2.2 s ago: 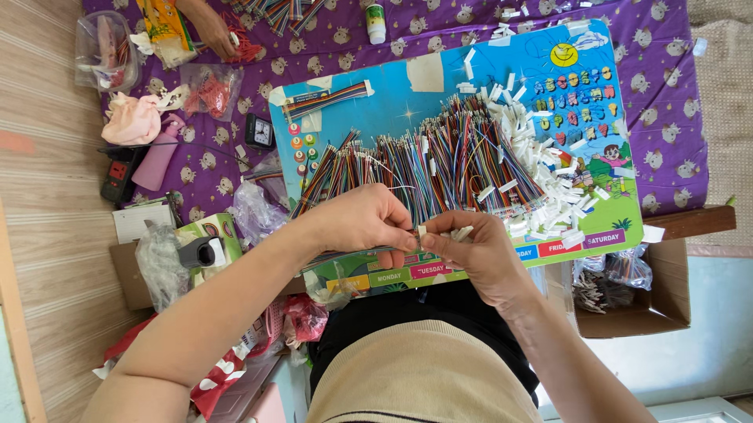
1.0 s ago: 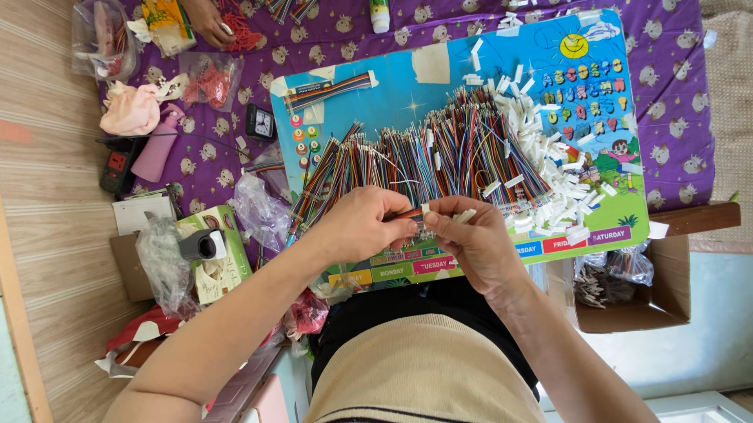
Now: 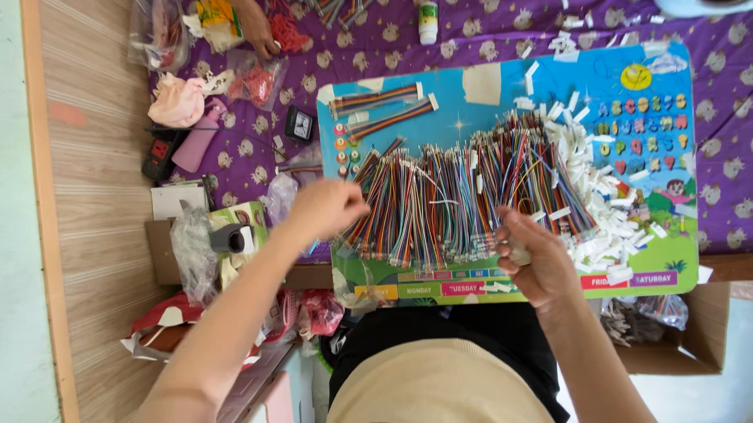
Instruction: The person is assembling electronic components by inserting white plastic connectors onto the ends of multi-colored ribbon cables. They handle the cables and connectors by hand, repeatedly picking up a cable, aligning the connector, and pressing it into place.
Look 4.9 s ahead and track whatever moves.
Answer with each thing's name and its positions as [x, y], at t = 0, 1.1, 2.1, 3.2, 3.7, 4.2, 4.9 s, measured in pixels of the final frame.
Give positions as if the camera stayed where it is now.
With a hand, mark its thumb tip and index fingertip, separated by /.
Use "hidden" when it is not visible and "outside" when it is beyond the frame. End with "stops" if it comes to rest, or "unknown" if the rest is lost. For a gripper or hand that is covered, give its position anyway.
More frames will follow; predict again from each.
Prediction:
multi-colored ribbon cable: hidden [391, 220] [449, 190] [426, 219] [433, 288] [430, 292] [419, 298]
handful of white connectors: [518, 253] hidden hidden [493, 284] [492, 274] [491, 263] [494, 271]
left hand: [375, 208]/[357, 209] [384, 249]/[369, 252] [450, 261]/[467, 251] [406, 167]/[422, 166] [470, 249]/[473, 254] [466, 253]/[467, 258] [459, 257]/[458, 262]
right hand: [515, 218]/[500, 211] [407, 260]/[396, 263] [463, 263]/[463, 280] [460, 275]/[460, 291] [477, 222]/[466, 236] [480, 220]/[474, 241] [481, 228]/[461, 247]

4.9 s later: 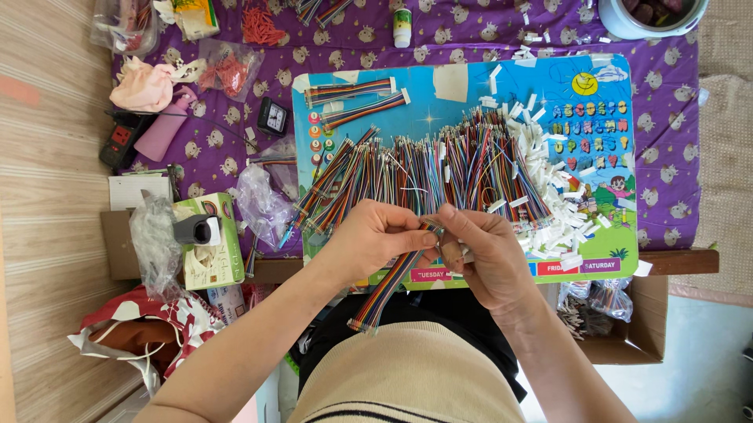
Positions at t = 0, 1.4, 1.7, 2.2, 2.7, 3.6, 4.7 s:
multi-colored ribbon cable: [392, 280] [378, 274] [382, 277] [362, 259] [366, 257] [365, 255] [404, 252]
handful of white connectors: [464, 253] [455, 267] [462, 270] [474, 275] [474, 276] [470, 250] [465, 258]
left hand: [431, 240]/[430, 245] [420, 255]/[429, 258] [425, 268]/[432, 273] [417, 263]/[413, 270] [419, 265]/[412, 272] [420, 261]/[411, 267] [414, 255]/[403, 266]
right hand: [453, 211]/[433, 230] [442, 242]/[432, 235] [442, 255]/[430, 251] [449, 253]/[439, 245] [449, 253]/[438, 245] [443, 255]/[438, 248] [430, 255]/[430, 252]

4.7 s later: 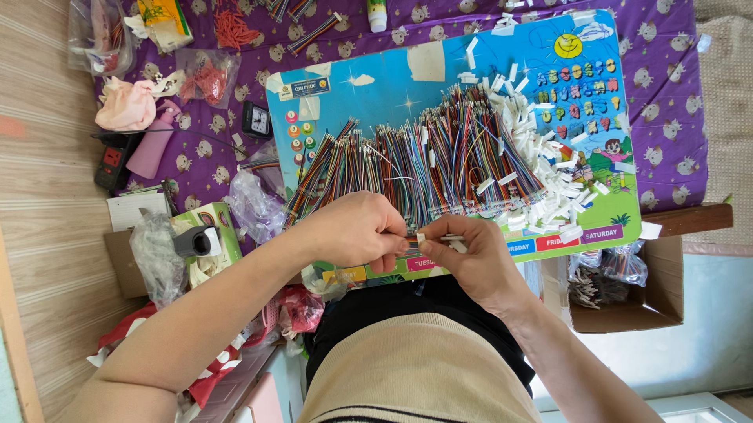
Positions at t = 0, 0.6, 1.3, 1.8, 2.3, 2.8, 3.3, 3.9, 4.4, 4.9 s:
multi-colored ribbon cable: [394, 244] [400, 226] [360, 101] [344, 88] stops
multi-colored ribbon cable: hidden hidden hidden [374, 201] [365, 232] [414, 206] [393, 216] [402, 275] [389, 264] [391, 275]
white plastic connector: [421, 241] [423, 222] [392, 97] [383, 71] stops
handful of white connectors: [456, 244] [453, 226] hidden hidden hidden hidden hidden hidden hidden hidden
left hand: [402, 247]/[393, 260] [413, 233]/[399, 237] [362, 102]/[361, 105] [373, 240]/[353, 236] [362, 248]/[385, 249] [413, 259]/[422, 249] [404, 227]/[419, 228] [431, 235]/[429, 243] [423, 231]/[419, 238] [422, 232]/[428, 237]
right hand: [421, 245]/[421, 242] [429, 227]/[428, 223] [447, 198]/[438, 206] [393, 245]/[392, 258] [394, 260]/[397, 275] [423, 261]/[420, 278] [424, 269]/[426, 285] [444, 205]/[429, 216] [434, 204]/[425, 210] [427, 208]/[420, 215]

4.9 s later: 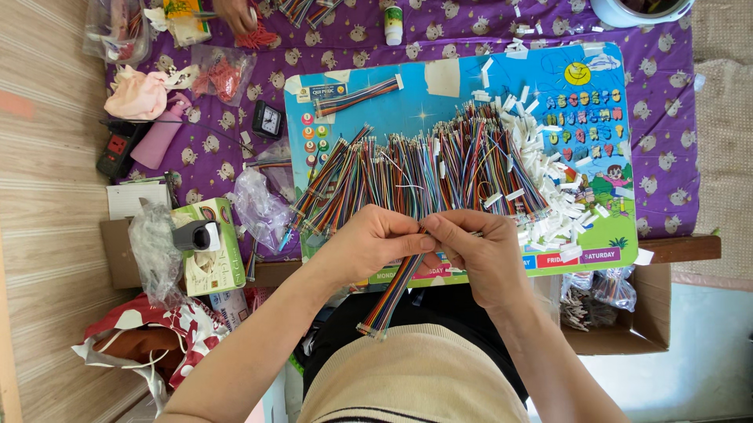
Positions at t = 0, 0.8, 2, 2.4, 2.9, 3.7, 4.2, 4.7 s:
multi-colored ribbon cable: [397, 286] [384, 256] [370, 265] [374, 264] [375, 260] [378, 264] [419, 252] [423, 242]
handful of white connectors: hidden [472, 236] [486, 277] [485, 280] [483, 278] [474, 254] [469, 259] [478, 252]
left hand: [430, 245]/[435, 250] [420, 224]/[427, 230] [424, 262]/[422, 272] [425, 264]/[421, 276] [424, 266]/[415, 274] [425, 266]/[414, 274] [418, 262]/[408, 273] [425, 257]/[410, 262]
right hand: [436, 222]/[428, 228] [475, 211]/[448, 199] [454, 253]/[439, 243] [455, 260]/[442, 249] [454, 257]/[442, 248] [447, 259]/[442, 254] [435, 261]/[433, 257] [450, 250]/[447, 243]

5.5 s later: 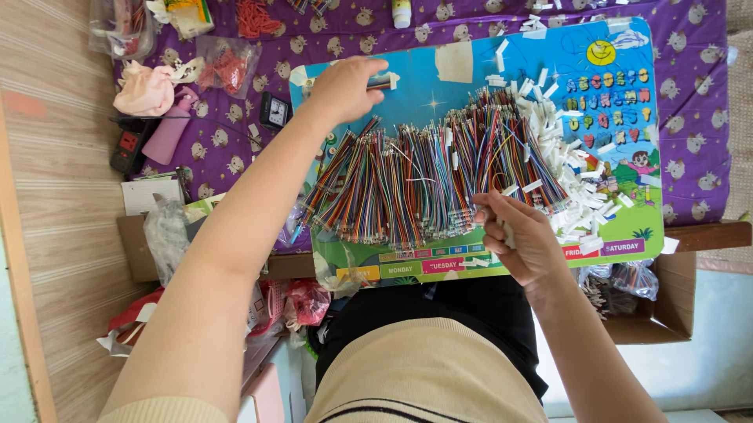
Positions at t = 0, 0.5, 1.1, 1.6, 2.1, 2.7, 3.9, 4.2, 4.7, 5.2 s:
multi-colored ribbon cable: [367, 86] [351, 86] stops
multi-colored ribbon cable: hidden hidden [408, 200] [403, 192] [407, 253] [415, 270] [385, 266] [383, 274] [367, 266] [368, 265]
handful of white connectors: [507, 234] [459, 261] hidden hidden hidden [471, 244] [469, 242] [469, 242] [468, 268] [471, 273]
left hand: [391, 92]/[394, 71] [361, 237]/[364, 221] [416, 250]/[430, 240] [421, 207]/[432, 215] [434, 203]/[440, 206] [447, 230]/[449, 233] [430, 248]/[433, 258] [433, 268]/[433, 276] [423, 263]/[419, 272] [423, 267]/[415, 277]
right hand: [497, 195]/[481, 200] [437, 229]/[422, 240] [424, 253]/[426, 263] [430, 250]/[434, 261] [454, 221]/[445, 241] [457, 200]/[446, 211] [449, 240]/[435, 227] [448, 246]/[437, 230] [452, 247]/[444, 247] [451, 256]/[443, 250]

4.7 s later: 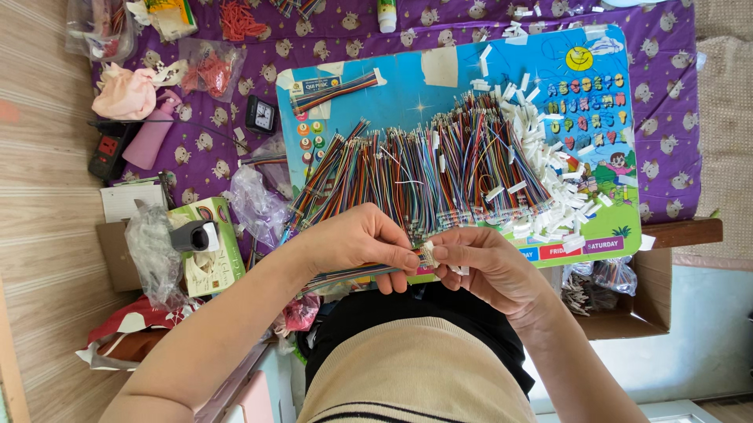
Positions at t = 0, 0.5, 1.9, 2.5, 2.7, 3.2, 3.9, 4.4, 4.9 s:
multi-colored ribbon cable: [359, 271] [360, 270] [402, 258] [410, 236] [406, 234] [336, 61] stops
multi-colored ribbon cable: hidden hidden hidden hidden hidden hidden [400, 209] [446, 187] [423, 203]
white plastic connector: [428, 251] [428, 256] [425, 249] [429, 235] [425, 235] [380, 47] stops
handful of white connectors: [459, 269] [462, 274] [457, 250] [460, 239] [455, 240] [456, 253] [458, 273] hidden hidden
left hand: [414, 265]/[411, 275] [414, 270]/[406, 279] [411, 254]/[400, 264] [418, 244]/[405, 251] [407, 244]/[402, 247] [390, 147]/[377, 146] [400, 254]/[400, 239] [429, 244]/[436, 236] [430, 213]/[443, 215]
right hand: [443, 249]/[435, 248] [442, 257]/[434, 251] [424, 253]/[422, 247] [432, 236]/[426, 231] [431, 239]/[425, 238] [418, 239]/[427, 245] [433, 244]/[430, 254] [446, 252]/[444, 268] [433, 259]/[427, 273]

